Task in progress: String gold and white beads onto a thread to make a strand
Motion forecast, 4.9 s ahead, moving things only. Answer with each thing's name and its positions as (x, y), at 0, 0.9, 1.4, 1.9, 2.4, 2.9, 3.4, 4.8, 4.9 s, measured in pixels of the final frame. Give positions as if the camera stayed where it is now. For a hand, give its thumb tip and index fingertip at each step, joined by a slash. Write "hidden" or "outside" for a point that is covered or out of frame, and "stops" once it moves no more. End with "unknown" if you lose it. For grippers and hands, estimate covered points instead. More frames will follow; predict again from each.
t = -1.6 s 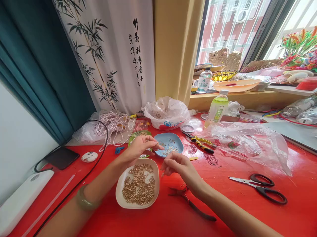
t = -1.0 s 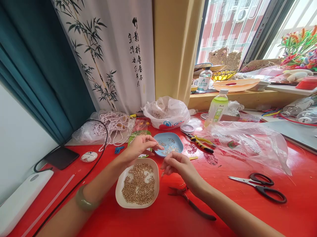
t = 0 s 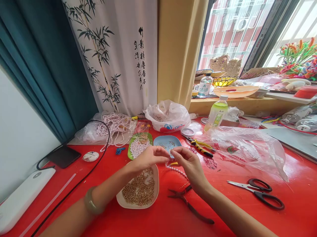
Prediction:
white and gold bead strand: (174, 169) (164, 173) (156, 176) (153, 173) (154, 172) (153, 173) (154, 171) stops
left hand: (170, 160)/(170, 158) (172, 160)/(173, 163) (171, 158)/(172, 160) (167, 154)/(169, 156) (167, 155)/(169, 158) (169, 155)/(170, 159) (168, 154)/(170, 156) stops
right hand: (173, 152)/(172, 156) (183, 145)/(181, 148) (179, 147)/(179, 150) (181, 154)/(173, 154) (181, 156)/(175, 157) (179, 158)/(174, 157) (180, 157)/(174, 156) (178, 157)/(172, 154) (178, 157)/(172, 154)

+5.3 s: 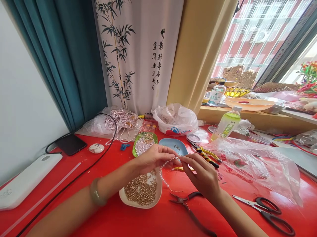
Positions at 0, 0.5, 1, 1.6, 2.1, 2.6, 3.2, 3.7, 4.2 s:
white and gold bead strand: (160, 171) (160, 172) (160, 172) (159, 173) (160, 172) (161, 173) (167, 174) stops

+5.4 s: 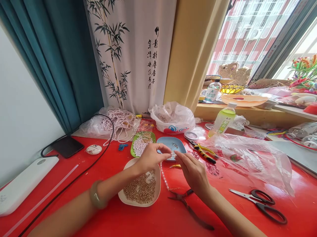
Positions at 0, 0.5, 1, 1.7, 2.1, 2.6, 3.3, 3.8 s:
right hand: (179, 159)/(174, 152) (179, 157)/(173, 154) (180, 154)/(178, 150) (178, 156)/(176, 158) (183, 155)/(181, 156) (181, 155)/(180, 157) (179, 156)/(177, 157) (180, 158)/(178, 160)

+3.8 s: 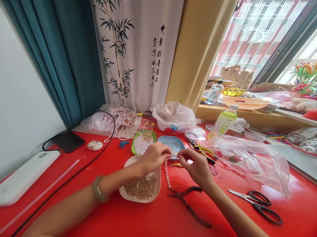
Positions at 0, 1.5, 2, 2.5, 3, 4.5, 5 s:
left hand: (170, 155)/(172, 157) (174, 156)/(177, 158) (177, 163)/(180, 160) (176, 159)/(175, 160) (177, 160)/(179, 161) (177, 155)/(175, 153) (178, 156)/(176, 155)
right hand: (181, 157)/(179, 158) (181, 155)/(180, 159) (184, 156)/(182, 159) (182, 159)/(180, 162) (183, 156)/(182, 159) (176, 166)/(172, 169) (177, 167)/(172, 171)

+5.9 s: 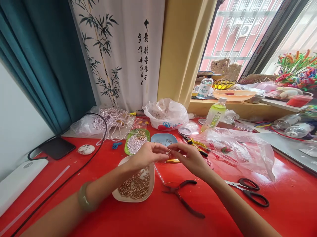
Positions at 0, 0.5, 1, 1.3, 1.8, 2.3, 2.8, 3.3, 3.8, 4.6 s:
white and gold bead strand: (158, 172) (157, 170) (157, 168) (157, 164) (153, 160) (153, 160) (154, 160) (155, 161) (156, 161) (158, 165)
small yellow tweezers: (173, 161) (173, 161) (173, 161) (173, 161) (173, 161) (173, 161) (173, 161) (173, 161) (173, 161) (174, 154)
left hand: (170, 157)/(170, 152) (167, 154)/(169, 154) (168, 153)/(168, 155) (165, 152)/(164, 154) (162, 149)/(161, 150) (162, 149)/(161, 152) (162, 150)/(161, 151) (163, 150)/(164, 149) (160, 143)/(160, 144) (164, 151)/(165, 151)
right hand: (172, 152)/(168, 151) (175, 149)/(170, 148) (174, 149)/(168, 149) (173, 147)/(168, 147) (171, 145)/(165, 146) (170, 146)/(165, 147) (171, 146)/(166, 146) (171, 143)/(168, 142) (175, 153)/(174, 155) (175, 155)/(171, 152)

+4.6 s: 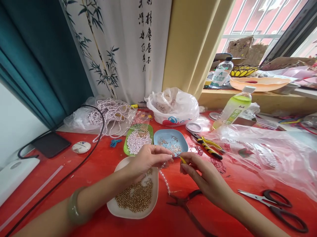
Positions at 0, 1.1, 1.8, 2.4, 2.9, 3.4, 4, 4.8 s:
small yellow tweezers: (183, 160) (182, 160) (182, 163) (181, 162) (183, 159) (182, 162) (184, 167) hidden
left hand: (172, 157)/(172, 156) (174, 162)/(176, 159) (175, 166)/(180, 159) (175, 165)/(176, 162) (174, 161)/(176, 160) (174, 161)/(176, 162) (178, 166)/(180, 168) (175, 157)/(176, 159)
right hand: (186, 163)/(180, 158) (184, 163)/(181, 166) (183, 164)/(183, 170) (183, 163)/(184, 170) (185, 162)/(182, 164) (182, 164)/(180, 168) (184, 168)/(181, 170) (187, 159)/(186, 170)

